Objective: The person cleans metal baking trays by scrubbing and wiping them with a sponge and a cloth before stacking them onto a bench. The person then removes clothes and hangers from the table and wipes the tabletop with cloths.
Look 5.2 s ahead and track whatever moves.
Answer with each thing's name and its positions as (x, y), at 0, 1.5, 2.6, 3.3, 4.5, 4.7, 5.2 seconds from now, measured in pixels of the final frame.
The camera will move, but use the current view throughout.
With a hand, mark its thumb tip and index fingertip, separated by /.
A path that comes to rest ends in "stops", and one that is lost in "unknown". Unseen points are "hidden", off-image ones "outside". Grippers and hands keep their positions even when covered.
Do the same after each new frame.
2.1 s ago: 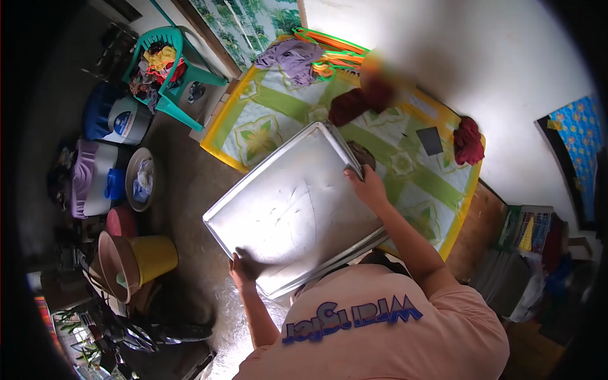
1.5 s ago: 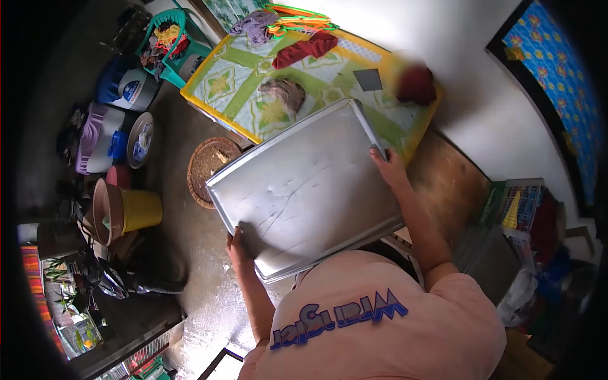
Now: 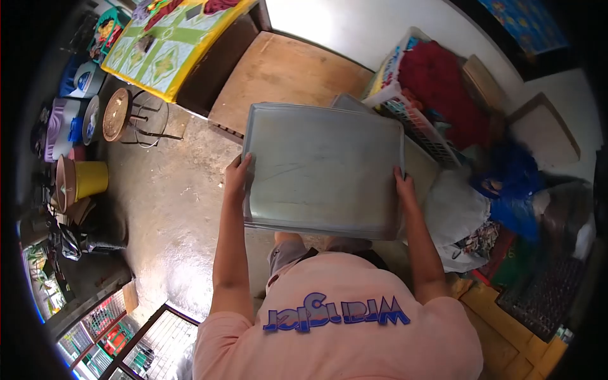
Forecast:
stack of metal baking trays: (324, 171) (361, 163) (368, 164) (352, 143) stops
left hand: (250, 154)/(252, 154) (272, 161)/(288, 157) (305, 153)/(288, 143) (245, 184)/(247, 191) (108, 170)/(116, 166) (87, 146)/(97, 131) (102, 114)/(101, 107)
right hand: (395, 166)/(398, 172) (412, 188)/(419, 188) (411, 184)/(432, 183) (348, 170)/(350, 173) (106, 164)/(111, 159) (88, 150)/(87, 143) (92, 89)/(99, 99)

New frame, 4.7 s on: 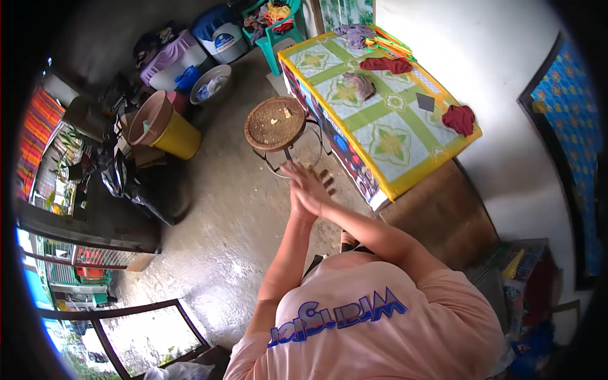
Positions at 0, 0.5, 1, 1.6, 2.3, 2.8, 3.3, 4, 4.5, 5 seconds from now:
brown-grey wiping rag: (360, 85) (360, 85) (360, 85) (384, 76) (423, 73) (306, 76) (391, 70) (371, 66) (392, 67) (311, 76)
smooth dark red cloth: (386, 65) (386, 65) (386, 65) (386, 65) (348, 33) (341, 22) (347, 27) (356, 29) (326, 34) (349, 40)
left hand: (288, 175)/(303, 162) (296, 130)/(294, 117) (273, 105)/(266, 100) (324, 71)/(325, 65) (343, 25)/(346, 26) (334, 13)/(334, 13) (346, 15)/(346, 16) (356, 15)/(357, 16) (319, 19)/(320, 21) (346, 20)/(346, 22)
right hand: (291, 184)/(286, 167) (307, 90)/(299, 107) (336, 81)/(345, 72) (379, 69)/(388, 66) (415, 68)/(423, 65) (316, 76)/(313, 66) (386, 61)/(388, 58) (375, 61)/(378, 58) (384, 60)/(388, 55) (311, 69)/(307, 64)

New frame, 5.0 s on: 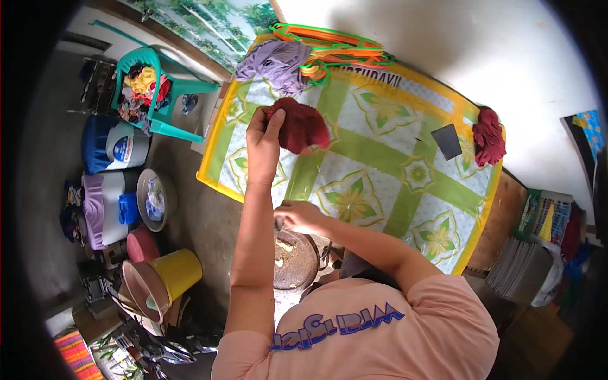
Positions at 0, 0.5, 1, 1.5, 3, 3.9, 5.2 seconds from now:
brown-grey wiping rag: (287, 218) (436, 94) (395, 119) (340, 155) (296, 94) (269, 77) (258, 171)
smooth dark red cloth: (299, 125) (338, 104) (397, 85) (402, 94) stops
lavender garment: (275, 65) (275, 65) (275, 65) (274, 64) (259, 198) (133, 83) (133, 83)
left hand: (279, 111)/(283, 112) (336, 83)/(339, 81) (409, 83)/(398, 70) (287, 76)/(265, 59) (237, 202)/(244, 187) (235, 160)/(219, 148) (204, 160)/(202, 156)
right hand: (285, 220)/(272, 217) (432, 95)/(437, 85) (308, 243)/(292, 231) (337, 173)/(336, 152) (290, 98)/(295, 82) (264, 80)/(261, 68) (272, 172)/(264, 168)

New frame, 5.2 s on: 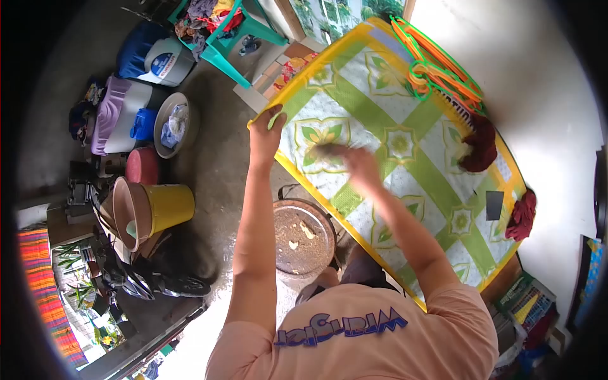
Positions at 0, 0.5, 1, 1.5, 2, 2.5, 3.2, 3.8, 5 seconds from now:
brown-grey wiping rag: (334, 155) (327, 211) (397, 168) (401, 173) (399, 171) (393, 165) (395, 161) (329, 135) (307, 102)
bunch of orange and green hangers: (437, 68) (437, 68) (437, 68) (438, 67) (438, 67) (412, 81) (404, 56) (326, 29) (281, 38)
left hand: (283, 115)/(279, 109) (402, 107)/(399, 88) (419, 49)/(396, 50) (419, 58)/(408, 53) (416, 52)/(405, 48) (393, 53)/(381, 49) (379, 39)/(371, 31) (277, 30)/(280, 27) (230, 61)/(248, 52)
right hand: (346, 161)/(339, 154) (335, 221)/(320, 202) (396, 185)/(402, 167) (397, 185)/(404, 167) (398, 185)/(405, 167) (399, 185)/(406, 167) (399, 186)/(406, 169) (324, 159)/(316, 142) (293, 106)/(283, 95)

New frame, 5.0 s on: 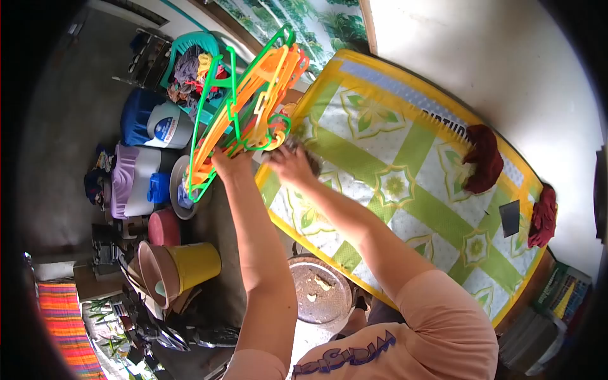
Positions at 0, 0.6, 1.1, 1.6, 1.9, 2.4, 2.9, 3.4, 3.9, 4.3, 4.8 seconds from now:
brown-grey wiping rag: (296, 159) (454, 111) (469, 168) (433, 110) (423, 121) (404, 83) (451, 177) (435, 209) (432, 204) (428, 117) (283, 207)
bunch of orange and green hangers: (245, 109) (310, 104) (343, 100) (288, 76) (275, 83) (300, 88) (349, 97) (334, 100) (335, 87) (331, 77) (359, 111)
left hand: (206, 142)/(222, 127) (264, 123)/(281, 116) (305, 110)/(320, 103) (248, 113)/(263, 105) (239, 118)/(253, 109) (260, 118)/(274, 111) (305, 111)/(318, 103) (287, 115)/(300, 111) (285, 106)/(299, 98) (279, 88)/(293, 85) (317, 111)/(327, 104)
right hand: (280, 170)/(268, 161) (437, 110)/(446, 96) (465, 162)/(476, 145) (421, 106)/(425, 95) (418, 119)/(418, 114) (389, 82)/(390, 67) (447, 182)/(449, 165) (544, 213)/(562, 218) (446, 221)/(459, 198) (419, 121)/(428, 105) (294, 207)/(289, 207)

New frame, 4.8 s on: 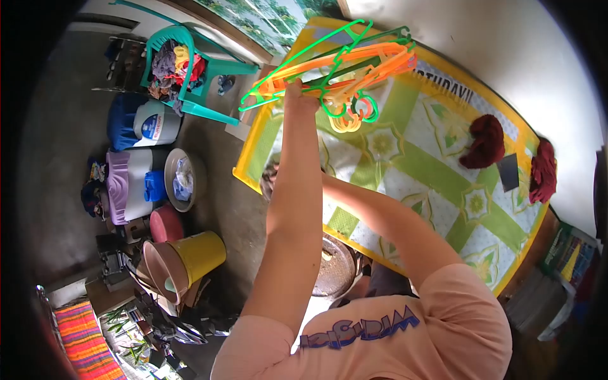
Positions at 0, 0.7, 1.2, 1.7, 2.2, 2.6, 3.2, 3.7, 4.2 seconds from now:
brown-grey wiping rag: (274, 180) (378, 200) (487, 237) (397, 229) (502, 251) (420, 185) (515, 241) (520, 260) (506, 257)
smooth dark red cloth: (485, 142) (485, 142) (485, 142) (485, 142) (485, 142) (485, 142) (493, 163) (477, 185) (533, 168)
bunch of orange and green hangers: (337, 74) (348, 65) (340, 64) stops
left hand: (293, 78)/(303, 70) (325, 80)/(309, 88) (340, 196)/(323, 179) (347, 280)/(348, 260) (381, 255)/(374, 238) (492, 169)/(489, 141) (514, 172)/(512, 158) (520, 186)/(514, 164) (548, 202)/(558, 175)
right hand: (281, 177)/(276, 178) (373, 227)/(373, 209) (484, 242)/(498, 229) (385, 255)/(381, 237) (502, 262)/(508, 248) (416, 195)/(419, 181) (508, 247)/(521, 232) (517, 265)/(528, 251) (492, 263)/(504, 250)

